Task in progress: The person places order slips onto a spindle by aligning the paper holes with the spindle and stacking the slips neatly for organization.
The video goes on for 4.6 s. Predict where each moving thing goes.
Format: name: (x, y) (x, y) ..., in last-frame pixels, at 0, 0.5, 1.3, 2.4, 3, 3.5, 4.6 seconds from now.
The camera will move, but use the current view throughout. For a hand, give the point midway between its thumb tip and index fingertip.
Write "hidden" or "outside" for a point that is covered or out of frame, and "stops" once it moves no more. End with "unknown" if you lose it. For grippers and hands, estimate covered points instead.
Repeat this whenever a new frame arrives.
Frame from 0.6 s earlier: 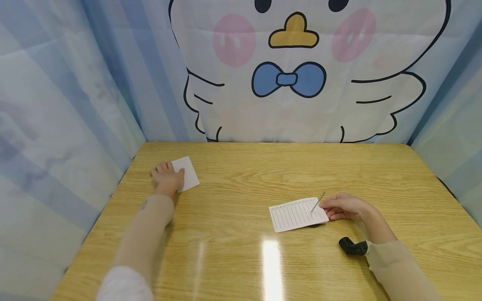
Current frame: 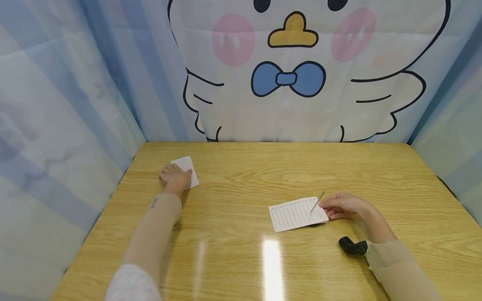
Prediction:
white lined order slip: (185, 172) (184, 170) (185, 166) (197, 158) (225, 163) (254, 168) (301, 187)
left hand: (183, 166) (183, 168) (182, 166) (192, 157) (217, 158) (246, 161) (292, 178)
right hand: (321, 206) (321, 206) (321, 207) (320, 207) (321, 207) (321, 207) (329, 172)

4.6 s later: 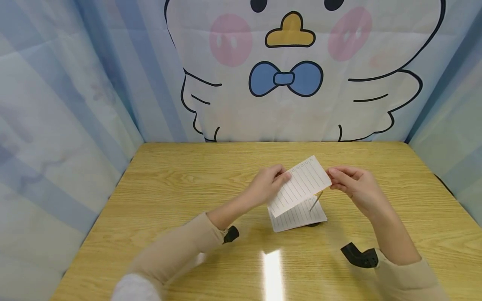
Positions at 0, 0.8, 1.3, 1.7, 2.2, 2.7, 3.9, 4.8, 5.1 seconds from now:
white lined order slip: (299, 186) (307, 191) (305, 189) (307, 193) (307, 195) (307, 197) (296, 209) (293, 214) (293, 215)
left hand: (290, 178) (291, 188) (283, 185) (284, 190) (284, 192) (284, 195) (273, 204) (271, 210) (271, 210)
right hand: (327, 171) (329, 175) (331, 180) (333, 182) (330, 184) (331, 186) (320, 202) (314, 208) (314, 209)

